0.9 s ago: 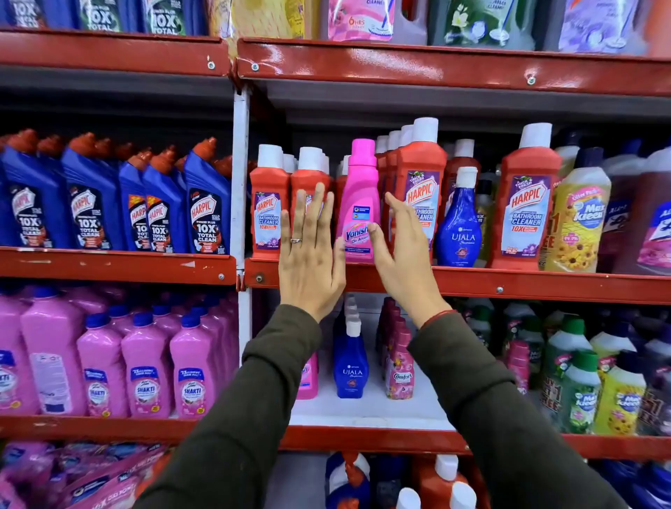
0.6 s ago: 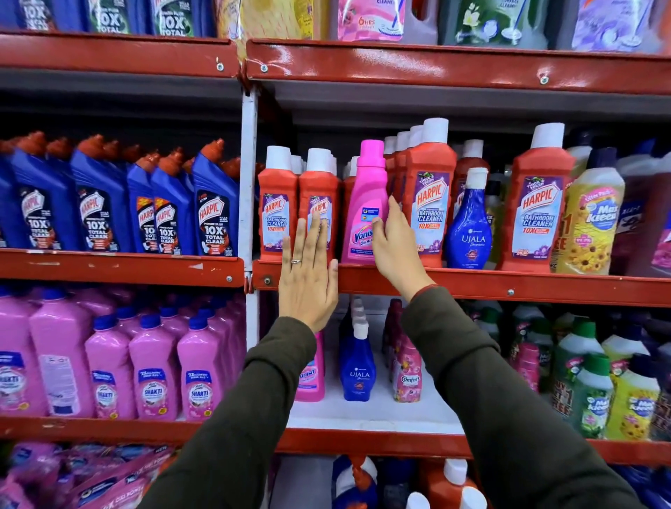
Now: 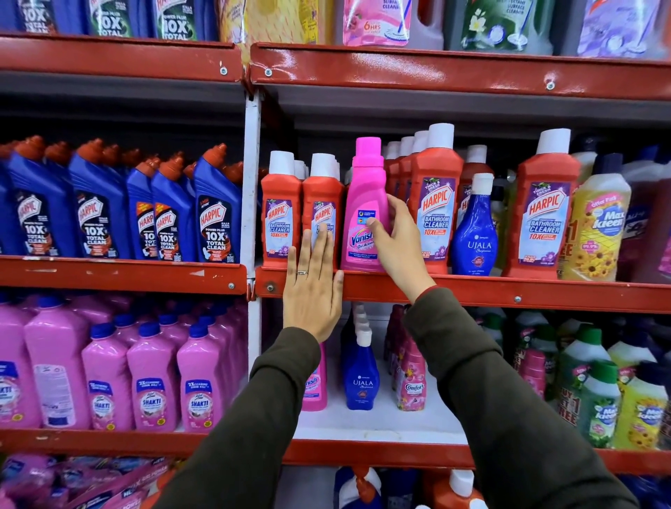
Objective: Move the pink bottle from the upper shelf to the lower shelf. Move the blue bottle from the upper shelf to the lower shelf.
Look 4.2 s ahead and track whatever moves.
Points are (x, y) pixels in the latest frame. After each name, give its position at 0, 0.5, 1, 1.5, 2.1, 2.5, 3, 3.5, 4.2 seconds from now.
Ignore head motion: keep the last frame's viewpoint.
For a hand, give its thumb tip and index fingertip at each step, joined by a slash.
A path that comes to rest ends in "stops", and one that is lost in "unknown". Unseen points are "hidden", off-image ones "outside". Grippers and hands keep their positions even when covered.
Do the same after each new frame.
pink Vanish bottle: (365, 207) (379, 210) (355, 362) (316, 369) (310, 378) (314, 372) stops
blue Ujala bottle: (476, 231) (476, 231) (476, 231) (476, 231) (476, 231) (476, 231) (476, 231) (473, 229) (472, 252)
left hand: (335, 268)/(325, 233) (332, 276)/(322, 240) (311, 394)/(301, 354) (312, 423)/(295, 388) (311, 424)/(297, 390) (350, 380)/(335, 339) (382, 295)/(366, 258) (387, 286)/(372, 248) (385, 301)/(375, 262)
right hand: (372, 219)/(384, 198) (387, 218)/(396, 197) (363, 377)/(371, 348) (320, 387)/(327, 362) (318, 392)/(326, 364) (380, 350)/(384, 334) (483, 258)/(486, 237) (481, 238)/(486, 221) (483, 252)/(483, 234)

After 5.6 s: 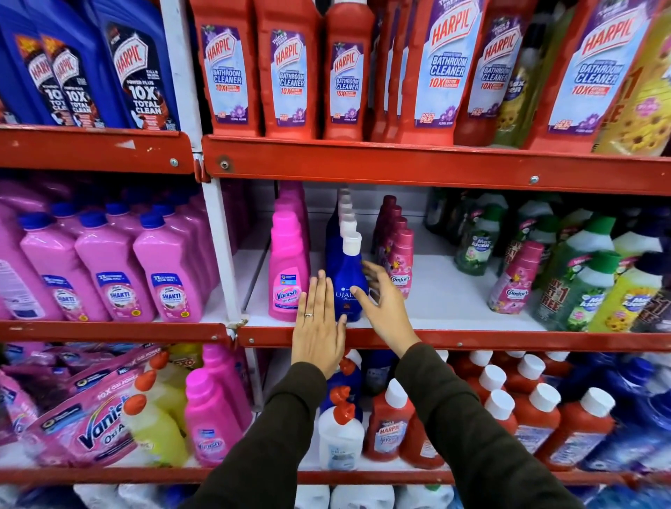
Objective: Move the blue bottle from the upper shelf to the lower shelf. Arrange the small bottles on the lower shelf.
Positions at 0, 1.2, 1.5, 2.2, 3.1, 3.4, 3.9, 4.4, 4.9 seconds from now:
small pink Comfort bottle: (515, 279) (490, 275) (420, 278) (407, 283) stops
left hand: (339, 314)/(322, 280) (338, 313)/(321, 282) (339, 314)/(322, 282) (361, 325)/(348, 285) (401, 292)/(388, 282) (343, 299)/(341, 276) (332, 291)/(331, 287) (270, 291)/(263, 271) (271, 285)/(284, 285)
right hand: (355, 287)/(362, 262) (495, 272)/(512, 258) (420, 264)/(440, 252) (419, 267)/(431, 260) (440, 281)/(423, 280) (396, 297)/(388, 283) (367, 292)/(361, 284) (327, 303)/(321, 287) (301, 290)/(304, 282)

